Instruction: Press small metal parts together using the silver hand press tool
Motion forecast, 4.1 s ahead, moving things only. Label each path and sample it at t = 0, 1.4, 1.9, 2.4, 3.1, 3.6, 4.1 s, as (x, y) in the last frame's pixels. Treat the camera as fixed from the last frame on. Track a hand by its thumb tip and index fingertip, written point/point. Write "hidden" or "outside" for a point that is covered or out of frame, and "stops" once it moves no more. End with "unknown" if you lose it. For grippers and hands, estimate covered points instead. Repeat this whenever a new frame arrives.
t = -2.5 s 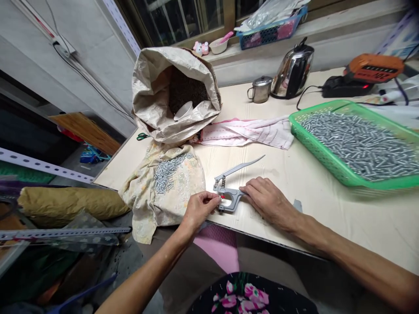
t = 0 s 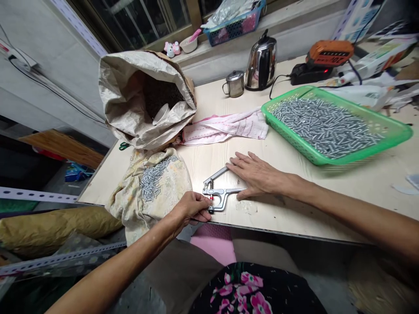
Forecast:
silver hand press tool: (222, 191) (235, 181) (234, 179) (221, 186) (220, 185) (217, 186) (220, 189)
left hand: (217, 201)/(212, 206) (235, 188)/(231, 181) (242, 195)/(236, 177) (211, 192)/(206, 194) (209, 190)/(200, 196) (319, 70)/(298, 43) (154, 179)/(158, 182)
right hand: (238, 200)/(227, 167) (243, 184)/(243, 179) (240, 176)/(238, 162) (233, 189)/(235, 189) (237, 188)/(231, 190) (231, 188)/(231, 189) (230, 191)/(234, 195)

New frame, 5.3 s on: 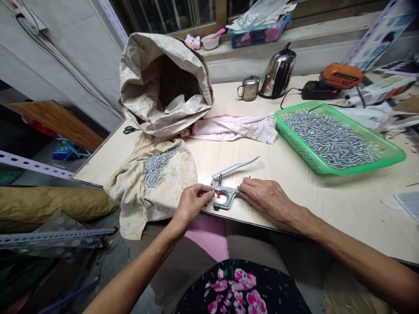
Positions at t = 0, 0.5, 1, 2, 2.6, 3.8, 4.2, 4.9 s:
small metal pin: (215, 193) (219, 198) (218, 202) (219, 202) hidden hidden hidden hidden
left hand: (216, 193)/(214, 194) (220, 196)/(217, 200) (224, 202)/(216, 204) (222, 201)/(217, 206) (235, 197)/(232, 181) (219, 194)/(212, 200) (212, 191)/(209, 193) (179, 142)/(182, 145)
right hand: (242, 193)/(245, 197) (245, 194)/(247, 198) (247, 194)/(247, 199) (243, 202)/(239, 168) (243, 194)/(243, 182) (240, 193)/(235, 189) stops

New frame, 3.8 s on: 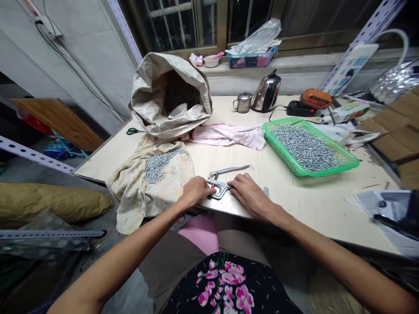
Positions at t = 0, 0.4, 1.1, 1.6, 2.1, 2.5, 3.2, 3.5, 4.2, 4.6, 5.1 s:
silver hand press tool: (222, 185) (222, 184) (220, 184) (221, 185) (221, 185) (220, 186) (210, 178) stops
left hand: (214, 190)/(207, 195) (208, 186)/(205, 189) (181, 143)/(182, 146) (180, 150)/(180, 154) (177, 171)/(177, 174) (175, 171)/(176, 171) (174, 174)/(172, 174) (167, 171)/(165, 171) (169, 165)/(171, 165) (172, 167)/(172, 165) (175, 167)/(173, 168)
right hand: (232, 188)/(228, 186) (231, 187)/(227, 187) (233, 187)/(227, 186) (230, 188)/(227, 184) (230, 189)/(227, 183) (229, 187)/(227, 180) (167, 171)/(178, 178) (172, 166)/(175, 172) (171, 161)/(172, 164) (170, 164)/(173, 167) (175, 165)/(177, 170)

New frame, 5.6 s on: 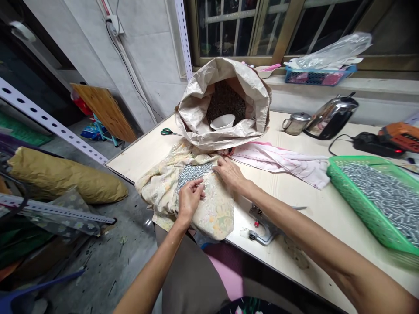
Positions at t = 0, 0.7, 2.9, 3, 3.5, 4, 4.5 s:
silver hand press tool: (268, 224) (268, 224) (258, 226) (261, 222) (265, 220) stops
small metal pin: (203, 180) (206, 178) hidden hidden (260, 222) (261, 226) (258, 226)
left hand: (205, 184)/(204, 181) (208, 182)/(211, 181) (262, 226)/(255, 227) (262, 227)/(253, 224) (266, 223)/(257, 221) (267, 225)/(256, 226) (263, 226)/(253, 228)
right hand: (218, 170)/(214, 173) (205, 179)/(208, 182) (271, 229)/(255, 217) (281, 228)/(265, 216) (288, 236)/(286, 235) (284, 230)/(285, 234) (291, 230)/(288, 237)

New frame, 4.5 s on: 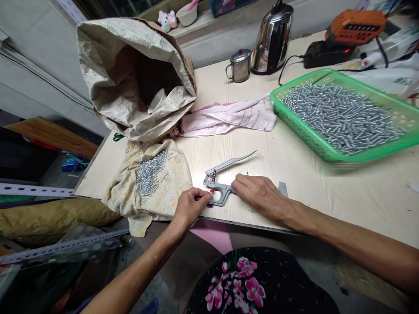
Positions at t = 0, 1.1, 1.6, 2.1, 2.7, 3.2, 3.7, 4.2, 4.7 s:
silver hand press tool: (223, 188) (223, 188) (223, 186) (236, 177) (221, 181) (216, 180) (220, 182) (229, 156) (223, 171)
left hand: (213, 194)/(210, 198) (216, 199)/(208, 204) (213, 193)/(208, 196) (236, 186)/(233, 174) (210, 177)/(206, 173) (208, 192)/(201, 197) (203, 187)/(198, 196) (214, 194)/(215, 196) (291, 81)/(291, 58)
right hand: (239, 187)/(238, 194) (237, 196)/(231, 163) (238, 190)/(235, 173) (243, 185)/(241, 176) (239, 184)/(233, 159) (230, 183)/(232, 183) (233, 180)/(235, 185) (244, 158)/(244, 163) (240, 168)/(240, 173)

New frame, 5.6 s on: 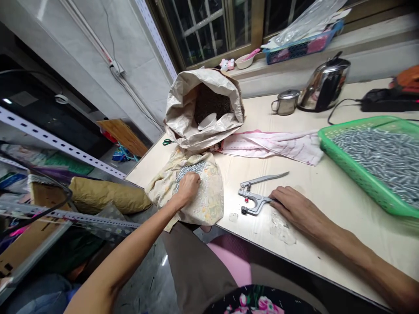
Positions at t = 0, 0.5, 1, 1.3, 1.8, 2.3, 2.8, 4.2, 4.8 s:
silver hand press tool: (258, 198) (255, 202) (257, 201) (257, 202) (257, 203) (256, 205) (256, 204) (269, 199) (249, 193)
small metal pin: hidden (242, 205) (243, 206) (242, 208) (244, 212) (244, 215) (244, 214) hidden hidden
left hand: (197, 180)/(199, 183) (245, 205)/(241, 209) (245, 205)/(240, 209) (244, 207)/(240, 212) (245, 212)/(238, 217) (246, 214)/(242, 220) (245, 213)/(243, 219) (267, 203)/(266, 204) (256, 258)/(258, 241)
right hand: (269, 200)/(271, 205) (270, 204)/(270, 208) (270, 201)/(272, 206) (270, 202)/(273, 206) (269, 203)/(272, 208) (268, 204)/(270, 211) (267, 214)/(259, 181) (274, 203)/(276, 206) (244, 215)/(244, 216)

